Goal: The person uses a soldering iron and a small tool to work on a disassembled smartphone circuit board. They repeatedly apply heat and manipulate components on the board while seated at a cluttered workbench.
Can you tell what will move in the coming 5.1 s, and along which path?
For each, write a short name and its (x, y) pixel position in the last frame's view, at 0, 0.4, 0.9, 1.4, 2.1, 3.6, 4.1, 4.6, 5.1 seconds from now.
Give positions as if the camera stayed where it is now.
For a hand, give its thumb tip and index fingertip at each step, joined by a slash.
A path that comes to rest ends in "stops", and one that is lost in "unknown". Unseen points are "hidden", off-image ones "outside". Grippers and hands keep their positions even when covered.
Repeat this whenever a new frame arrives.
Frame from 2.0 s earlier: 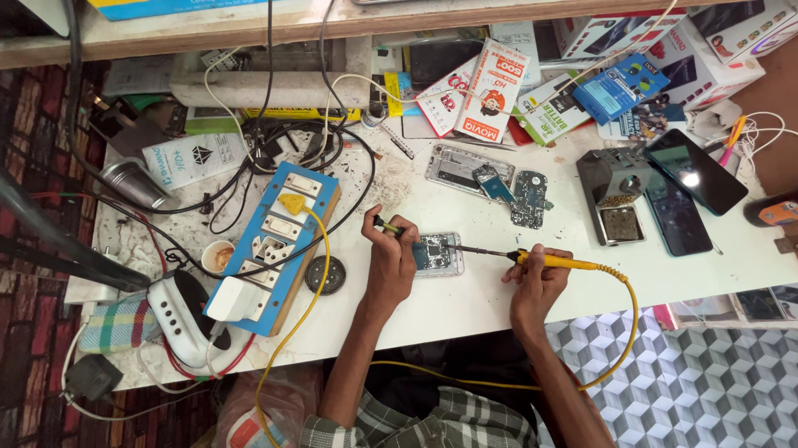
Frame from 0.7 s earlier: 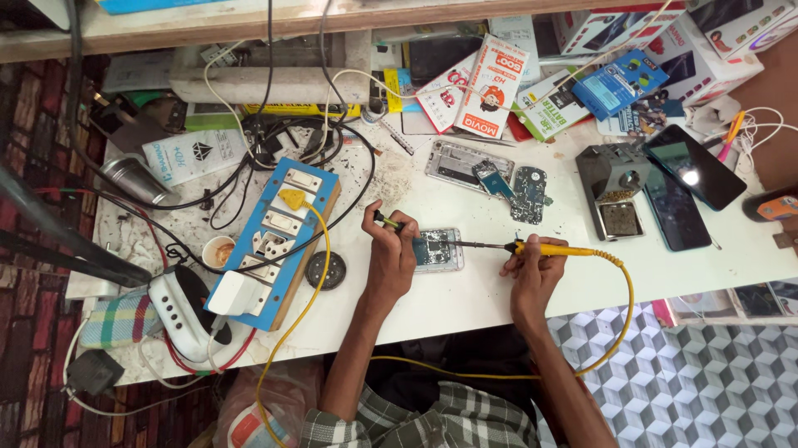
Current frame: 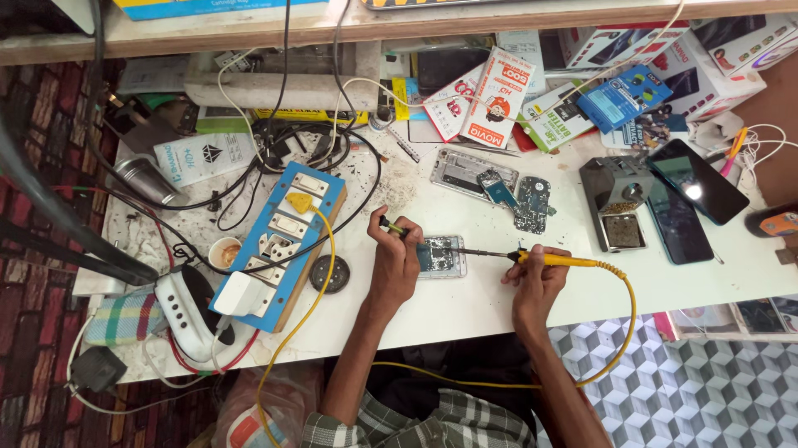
yellow soldering iron: (549, 259) (552, 259) (540, 273) (543, 259) (540, 261) (540, 257) (538, 255) (538, 250) (539, 257)
right hand: (540, 248)/(537, 253) (541, 246)/(539, 252) (523, 259)/(534, 263) (540, 249)/(534, 252) (533, 250)/(532, 256) (530, 247)/(526, 253) (526, 245)/(524, 250) (527, 242)/(522, 244) (521, 246)/(521, 248)

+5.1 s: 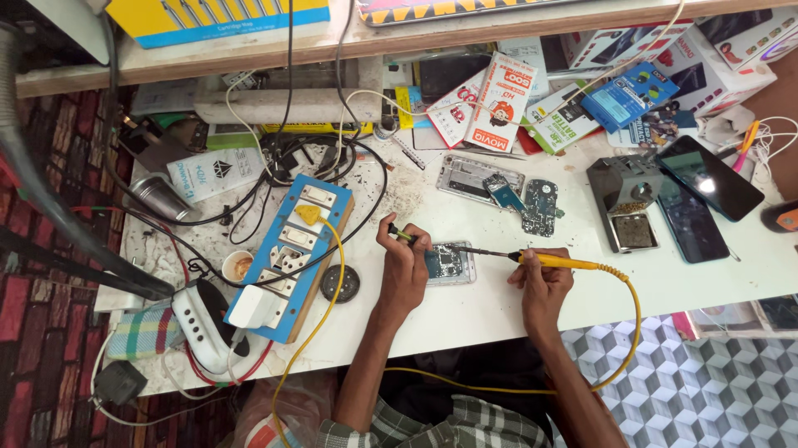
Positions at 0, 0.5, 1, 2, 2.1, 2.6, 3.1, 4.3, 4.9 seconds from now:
yellow soldering iron: (547, 260) (563, 264) (559, 263) (566, 269) (565, 267) (564, 261) (559, 265) (568, 264) (552, 258)
opened white smartphone with exposed circuit board: (448, 263) (448, 263) (448, 263) (448, 263) (444, 260) (436, 256) stops
right hand: (529, 249)/(529, 252) (560, 250)/(550, 254) (555, 249)/(546, 256) (563, 250)/(556, 264) (561, 248)/(556, 259) (559, 248)/(548, 256) (549, 256)/(546, 258) (560, 248)/(547, 255) (549, 252)/(523, 246)

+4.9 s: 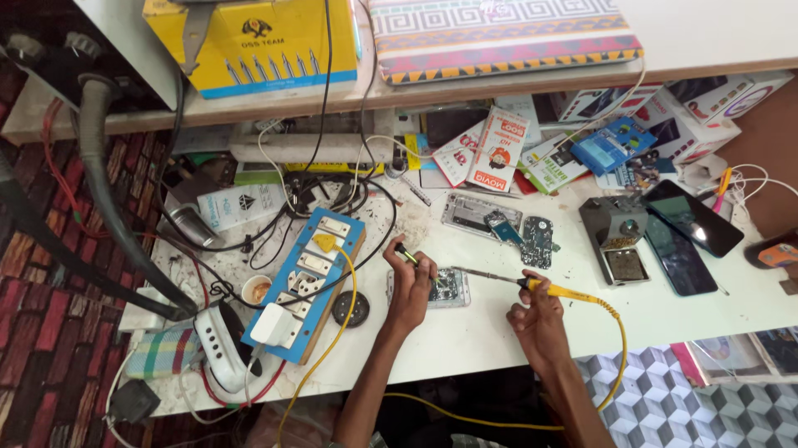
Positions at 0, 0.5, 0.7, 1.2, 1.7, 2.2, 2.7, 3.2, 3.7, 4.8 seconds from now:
yellow soldering iron: (551, 289) (557, 299) (557, 303) (552, 301) (551, 300) (550, 299) (553, 299) (553, 298) (545, 304) (545, 298)
right hand: (547, 282)/(524, 278) (542, 285)/(544, 296) (546, 287)/(544, 297) (542, 285)/(534, 296) (543, 283)/(537, 298) (540, 284)/(537, 300) (544, 283)/(539, 300) (543, 282)/(539, 299) (529, 285)/(534, 303) (528, 285)/(531, 296)

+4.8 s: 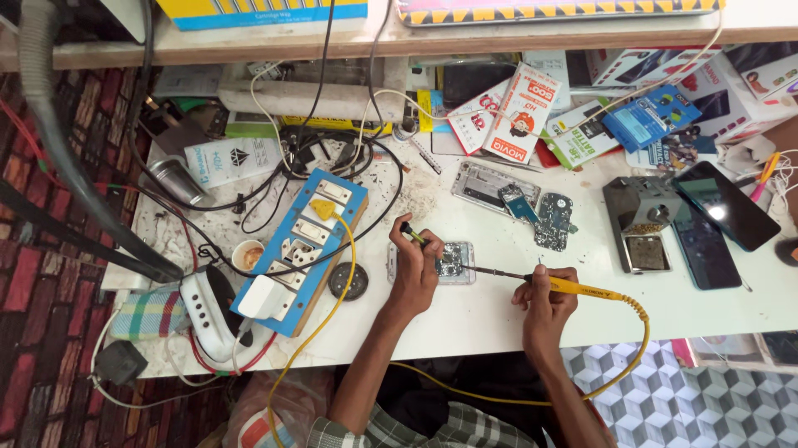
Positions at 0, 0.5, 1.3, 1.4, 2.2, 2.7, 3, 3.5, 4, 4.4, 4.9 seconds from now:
left hand: (432, 240)/(417, 218) (431, 239)/(415, 215) (438, 243)/(423, 209) (437, 242)/(421, 206) (430, 241)/(397, 204) (429, 239)/(407, 208) (433, 241)/(409, 211) (431, 235)/(406, 205) (433, 233)/(414, 205) (432, 238)/(410, 209) (435, 245)/(415, 211)
right hand: (540, 269)/(541, 280) (537, 268)/(535, 275) (533, 261)/(530, 270) (528, 261)/(528, 270) (554, 259)/(549, 269) (564, 257)/(557, 270) (559, 265)/(550, 278) (559, 255)/(548, 269) (553, 264)/(552, 270) (559, 268)/(552, 279) (553, 263)/(537, 273)

